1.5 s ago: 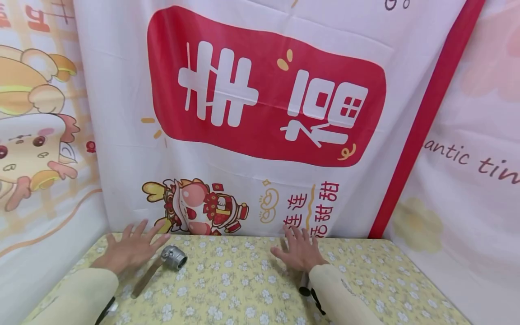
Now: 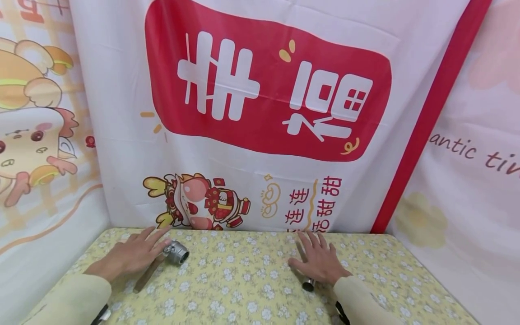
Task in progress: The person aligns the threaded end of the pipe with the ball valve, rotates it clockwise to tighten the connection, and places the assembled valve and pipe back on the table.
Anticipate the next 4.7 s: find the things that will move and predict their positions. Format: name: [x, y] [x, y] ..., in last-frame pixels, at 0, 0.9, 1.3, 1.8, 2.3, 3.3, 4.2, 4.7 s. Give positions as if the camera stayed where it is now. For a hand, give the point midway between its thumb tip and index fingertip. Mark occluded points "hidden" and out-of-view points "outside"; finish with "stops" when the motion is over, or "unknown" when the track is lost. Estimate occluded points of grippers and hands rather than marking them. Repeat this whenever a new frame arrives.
threaded steel pipe: [309, 283] [309, 283] [309, 283] [309, 283] [310, 267] [314, 255] [306, 246] [305, 246]
left hand: [165, 232] [169, 236] [169, 239] [169, 244] [172, 247] [171, 251] [167, 241] [174, 240]
right hand: [290, 244] [302, 247] [302, 250] [304, 258] [308, 261] [314, 257] [314, 244] [311, 244]

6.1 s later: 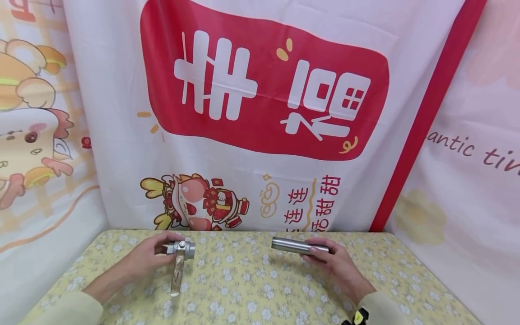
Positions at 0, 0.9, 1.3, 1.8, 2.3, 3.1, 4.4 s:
metal ball valve with lever handle: [181, 250] [185, 254] [190, 256] [197, 260] [202, 262] [205, 264] [213, 265]
threaded steel pipe: [300, 247] [294, 250] [291, 251] [289, 253] [288, 256] [282, 258] [277, 260]
left hand: [178, 248] [183, 251] [187, 253] [195, 256] [198, 257] [202, 260] [210, 261]
right hand: [303, 243] [298, 245] [295, 245] [294, 246] [292, 248] [287, 251] [283, 253]

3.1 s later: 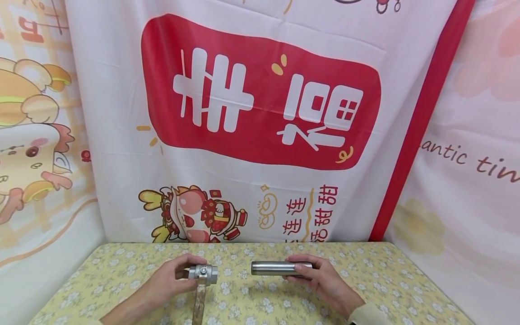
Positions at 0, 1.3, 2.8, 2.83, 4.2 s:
metal ball valve with lever handle: [202, 275] [210, 276] [215, 276] stops
threaded steel pipe: [281, 268] [276, 271] [271, 270] [271, 271] [266, 273]
left hand: [200, 272] [208, 272] [213, 271] stops
right hand: [286, 261] [282, 263] [277, 261] [277, 261] [272, 264]

